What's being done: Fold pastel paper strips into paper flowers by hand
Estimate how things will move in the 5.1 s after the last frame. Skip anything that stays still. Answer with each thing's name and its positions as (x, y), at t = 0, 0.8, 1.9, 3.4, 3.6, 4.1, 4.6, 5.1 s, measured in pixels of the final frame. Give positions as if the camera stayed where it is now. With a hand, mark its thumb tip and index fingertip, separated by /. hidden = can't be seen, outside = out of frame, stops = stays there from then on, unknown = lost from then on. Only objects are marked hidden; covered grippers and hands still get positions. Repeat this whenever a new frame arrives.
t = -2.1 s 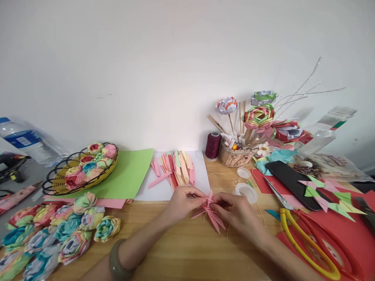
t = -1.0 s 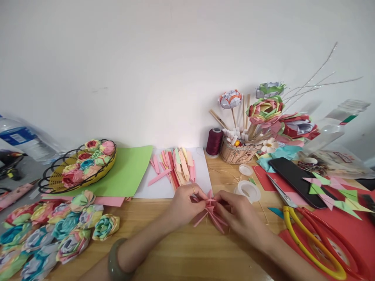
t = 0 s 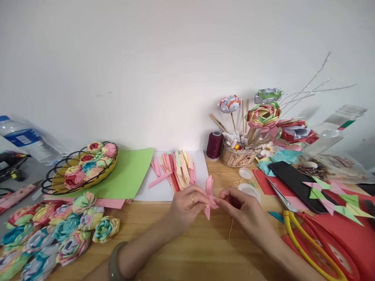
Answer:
pink folded paper flower: (210, 199) (212, 198) (214, 207) (211, 204) (211, 203) (213, 210) (214, 214) (211, 214)
left hand: (206, 202)/(214, 207) (202, 198)/(207, 201) (213, 202)/(210, 194) (208, 202)/(209, 201) (209, 202)/(207, 202) (214, 206)/(208, 205) (217, 214)/(207, 207) (214, 206)/(207, 200)
right hand: (214, 198)/(218, 208) (217, 197)/(222, 209) (214, 201)/(211, 195) (215, 202)/(216, 204) (215, 202)/(218, 206) (215, 205)/(221, 214) (212, 205)/(218, 213) (210, 204)/(213, 206)

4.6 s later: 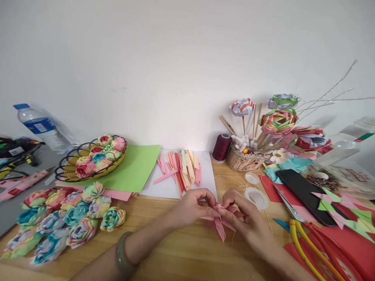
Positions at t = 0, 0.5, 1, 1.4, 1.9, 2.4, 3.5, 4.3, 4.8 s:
pink folded paper flower: (220, 215) (216, 214) (215, 215) (215, 214) (215, 212) (212, 214) (212, 206) (210, 203) (217, 210)
left hand: (223, 215)/(213, 208) (221, 207)/(213, 201) (221, 208)/(214, 204) (219, 206)/(213, 203) (219, 212)/(212, 203) (214, 208)/(210, 206) (215, 194)/(212, 197) (210, 188)/(205, 191) (211, 200)/(208, 199)
right hand: (219, 206)/(224, 214) (216, 205)/(219, 207) (215, 205)/(218, 209) (214, 203)/(216, 209) (215, 201)/(215, 207) (214, 206)/(217, 212) (231, 214)/(217, 203) (232, 218)/(217, 208) (227, 193)/(221, 185)

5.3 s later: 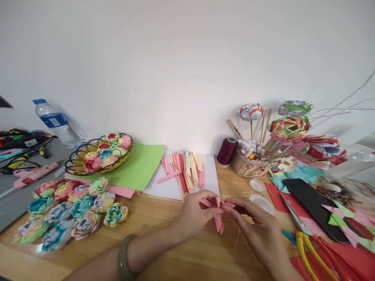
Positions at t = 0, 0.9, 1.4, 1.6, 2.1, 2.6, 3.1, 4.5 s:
pink folded paper flower: (219, 211) (223, 213) (224, 214) (224, 214) (223, 218) (224, 218) (221, 217) (213, 226)
left hand: (227, 212)/(222, 208) (220, 213)/(223, 210) (220, 214)/(223, 213) (220, 215)/(224, 213) (223, 219)/(221, 222) (225, 223)/(221, 221) (227, 218)/(219, 211) (217, 219)/(213, 212)
right hand: (228, 208)/(225, 202) (231, 216)/(227, 212) (231, 219)/(229, 220) (231, 219)/(230, 223) (230, 220)/(233, 229) (227, 219)/(229, 220) (225, 210)/(233, 220) (216, 216)/(219, 219)

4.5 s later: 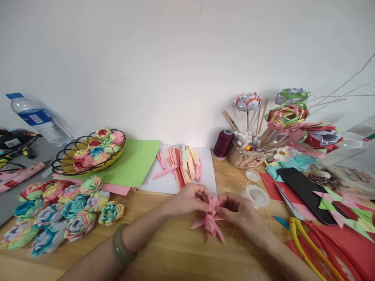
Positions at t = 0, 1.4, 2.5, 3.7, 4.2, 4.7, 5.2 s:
pink folded paper flower: (211, 218) (211, 216) (213, 202) (221, 202) (223, 206) (218, 203) (221, 207)
left hand: (215, 211)/(211, 204) (212, 208)/(208, 207) (213, 186)/(208, 188) (218, 195)/(216, 194) (220, 202)/(222, 203) (213, 187)/(212, 192) (226, 212)/(221, 201)
right hand: (214, 207)/(216, 210) (215, 208)/(215, 216) (228, 211)/(218, 206) (228, 200)/(224, 198) (227, 199)/(225, 201) (223, 198)/(221, 199) (224, 201)/(219, 200)

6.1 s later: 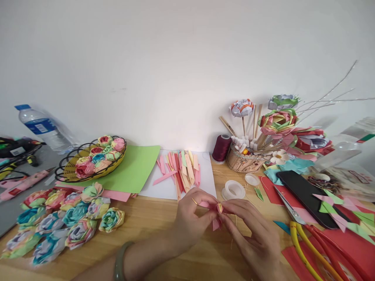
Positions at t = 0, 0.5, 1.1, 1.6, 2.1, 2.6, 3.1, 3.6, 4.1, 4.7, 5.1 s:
pink folded paper flower: (218, 211) (217, 211) (217, 211) (219, 219) (216, 221) (215, 220) (216, 215) (212, 205) (211, 204) (206, 195) (210, 197)
small pink paper petal: hidden hidden hidden hidden hidden hidden hidden hidden hidden (220, 206) (228, 184)
left hand: (217, 210)/(218, 207) (216, 210)/(214, 212) (217, 212)/(216, 215) (225, 219)/(215, 212) (220, 213)/(214, 207) (216, 212)/(214, 208) (215, 202)/(211, 204) (214, 192)/(209, 192) (213, 190)/(206, 193) (203, 182)/(198, 183) (202, 181)/(199, 184)
right hand: (225, 215)/(220, 209) (226, 217)/(220, 211) (226, 219)/(221, 217) (222, 213)/(227, 218) (217, 208)/(220, 213) (215, 208)/(220, 213) (221, 207)/(220, 212) (226, 210)/(217, 201) (228, 223)/(214, 214) (234, 220)/(222, 212) (232, 195)/(227, 186)

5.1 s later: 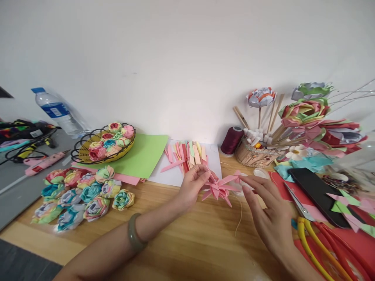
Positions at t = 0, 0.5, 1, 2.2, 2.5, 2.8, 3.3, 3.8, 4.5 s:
pink folded paper flower: (219, 187) (226, 195) (228, 197) (226, 210) (224, 212) (225, 211) (223, 214) (225, 219) (220, 214)
left hand: (213, 171)/(209, 174) (227, 191)/(224, 186) (223, 191)/(228, 190) (230, 213)/(222, 202) (230, 206)/(222, 201) (229, 204)/(222, 200) (228, 205)/(223, 201) (225, 208)/(224, 204) (221, 205)/(220, 203)
right hand: (243, 187)/(238, 178) (230, 194)/(225, 184) (235, 196)/(231, 186) (227, 202)/(230, 206) (228, 205)/(226, 206) (227, 200)/(228, 205) (224, 208)/(222, 208) (227, 202)/(227, 207) (225, 205)/(223, 207)

